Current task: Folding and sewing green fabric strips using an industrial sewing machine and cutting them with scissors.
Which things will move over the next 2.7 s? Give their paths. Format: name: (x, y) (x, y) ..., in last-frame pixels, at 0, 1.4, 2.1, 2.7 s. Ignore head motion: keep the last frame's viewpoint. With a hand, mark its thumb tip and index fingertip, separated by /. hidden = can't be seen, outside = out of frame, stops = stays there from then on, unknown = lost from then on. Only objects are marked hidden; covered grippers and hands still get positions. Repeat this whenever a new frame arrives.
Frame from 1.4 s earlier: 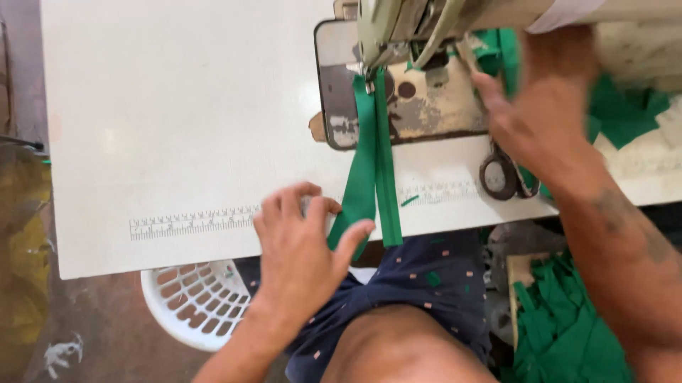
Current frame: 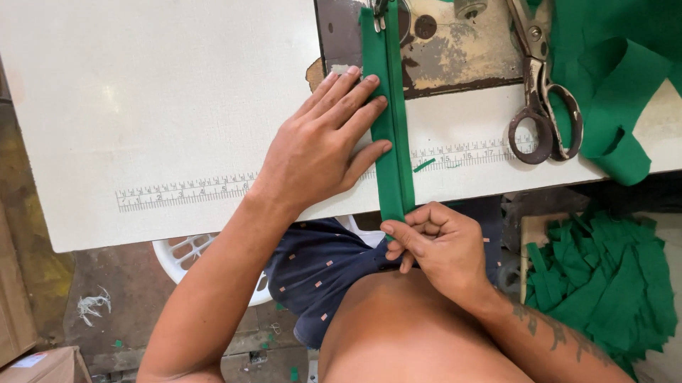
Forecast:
green zipper with fabric strip: (390, 122) (391, 116) (381, 65) (383, 62)
left hand: (390, 145)/(384, 101) (387, 111)/(379, 63) (379, 57)/outside (373, 125)/(379, 87)
right hand: (386, 225)/(403, 234) (384, 177)/(386, 127) (383, 125)/(378, 74) (388, 190)/(387, 146)

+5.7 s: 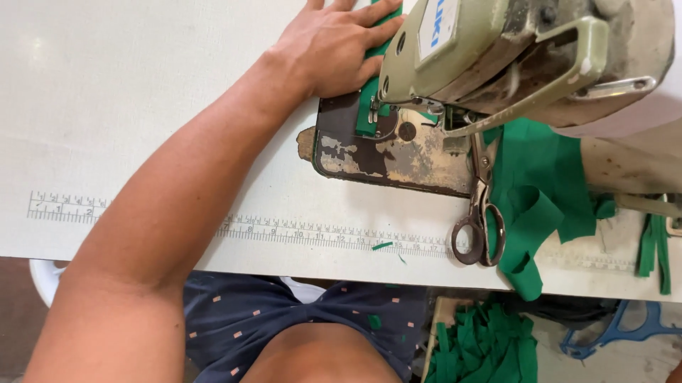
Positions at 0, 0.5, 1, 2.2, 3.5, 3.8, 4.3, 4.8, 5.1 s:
green zipper with fabric strip: (382, 43) (377, 42) outside (221, 237) (331, 230) (300, 234) stops
green fabric strip: hidden hidden hidden hidden hidden (447, 249) (387, 282) (381, 351) (410, 338)
large metal scissors: (480, 194) (480, 194) (480, 194) (367, 314) (451, 228) stops
large green fabric piece: (538, 181) (538, 181) (538, 181) (538, 181) (548, 194) (559, 227) stops
left hand: (385, 57)/(404, 15) (396, 71)/(408, 13) (287, 32)/outside (314, 300)/(271, 224) (333, 222)/(330, 160) (431, 280)/(438, 268) (399, 280)/(403, 265) (252, 315)/(296, 290) outside

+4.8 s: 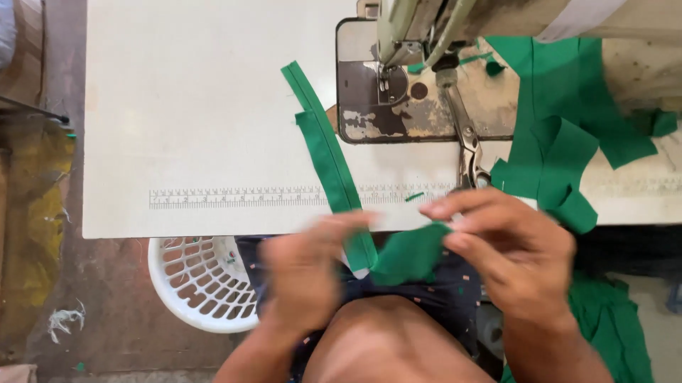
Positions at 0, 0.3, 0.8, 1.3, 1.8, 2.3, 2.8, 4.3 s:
green zipper with fabric strip: (330, 168) (330, 168) (330, 168) (330, 168) (330, 168) (330, 168) (330, 196) (361, 195)
green fabric strip: (410, 253) (441, 250) (413, 252) (409, 238) (411, 248) (373, 237) (364, 229) (384, 223)
left hand: (304, 235)/(338, 222) (149, 297)/(134, 301) (418, 252)/(417, 239) (400, 250)/(391, 192) (406, 248)/(399, 247) (354, 186)/(350, 187) (335, 151)/(331, 149) (376, 134)/(374, 132)
right hand: (446, 240)/(455, 232) (449, 248)/(458, 236) (433, 252)/(443, 213) (415, 238)/(417, 224) (415, 251)/(414, 231) (381, 260)/(376, 251) (367, 253)/(367, 248) (384, 261)/(392, 266)

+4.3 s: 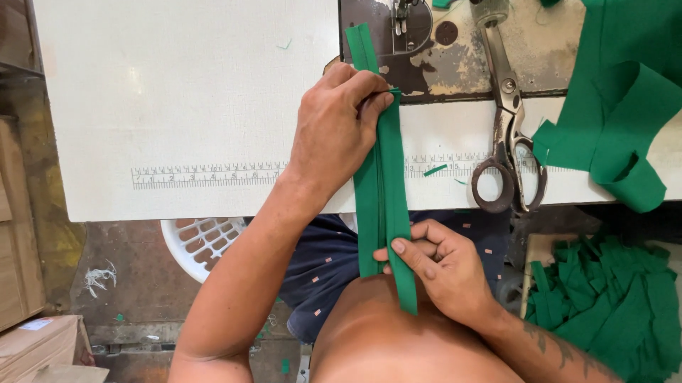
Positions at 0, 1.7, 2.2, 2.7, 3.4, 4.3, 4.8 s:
green zipper with fabric strip: (370, 170) (388, 142) (385, 141) (386, 136) (382, 128) (384, 136) (385, 133)
green fabric strip: (396, 202) (410, 170) (410, 169) (412, 167) (411, 157) (409, 163) (411, 169)
left hand: (388, 95)/(385, 92) (408, 143)/(386, 83) (407, 143)/(385, 83) (408, 135)/(384, 70) (397, 148)/(388, 84) (400, 122)/(390, 92) (417, 140)/(389, 87)
right hand: (397, 243)/(406, 248) (484, 17)/(446, 20) (420, 85)/(411, 72) (416, 98)/(411, 63) (401, 136)/(397, 79) (411, 259)/(414, 258) (432, 225)/(440, 195)

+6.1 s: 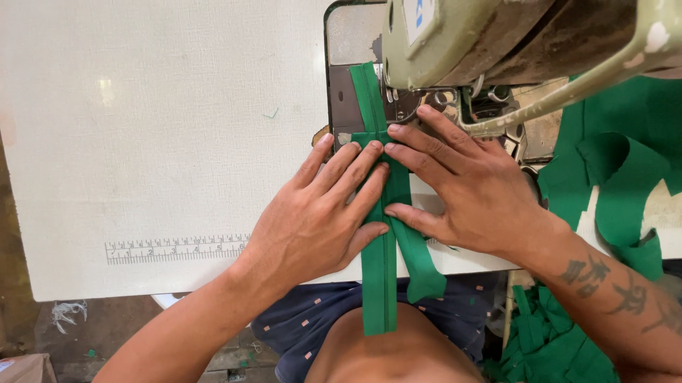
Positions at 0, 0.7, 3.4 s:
green zipper with fabric strip: (377, 202) (384, 170) (379, 170)
green fabric strip: (405, 218) (414, 202) (413, 203)
left hand: (394, 226)/(383, 165) (396, 194)/(390, 129) (398, 187)/(398, 135)
right hand: (389, 209)/(384, 144) (407, 184)/(402, 117) unknown

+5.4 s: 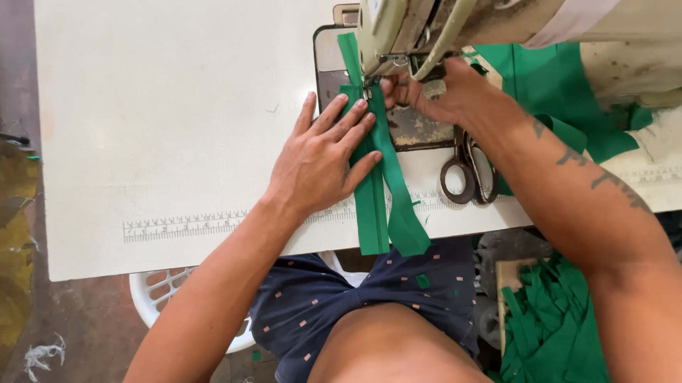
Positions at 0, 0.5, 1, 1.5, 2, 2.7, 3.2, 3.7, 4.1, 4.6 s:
green zipper with fabric strip: (365, 147) (365, 151) (367, 150) (367, 150) (365, 150) (358, 142) (353, 114) stops
green fabric strip: (393, 172) (395, 173) (415, 176) (390, 180) (389, 179) (380, 168) (375, 142) (385, 133) (385, 142) (382, 140)
left hand: (380, 155)/(374, 113) (375, 157)/(368, 111) (382, 201)/(373, 172) (379, 204)/(379, 175) (377, 206)/(384, 183) (371, 205)/(379, 171) (366, 175)/(372, 145) (371, 199)/(381, 167) (375, 197)/(380, 171) (373, 207)/(380, 181)
right hand: (430, 61)/(397, 69) (460, 146)/(466, 133) (432, 252)/(449, 250) (394, 264)/(402, 272) (427, 220)/(438, 217) (380, 201)/(372, 156) (381, 177)/(371, 132) (383, 231)/(401, 217) (386, 225)/(394, 237) (397, 200)/(406, 189)

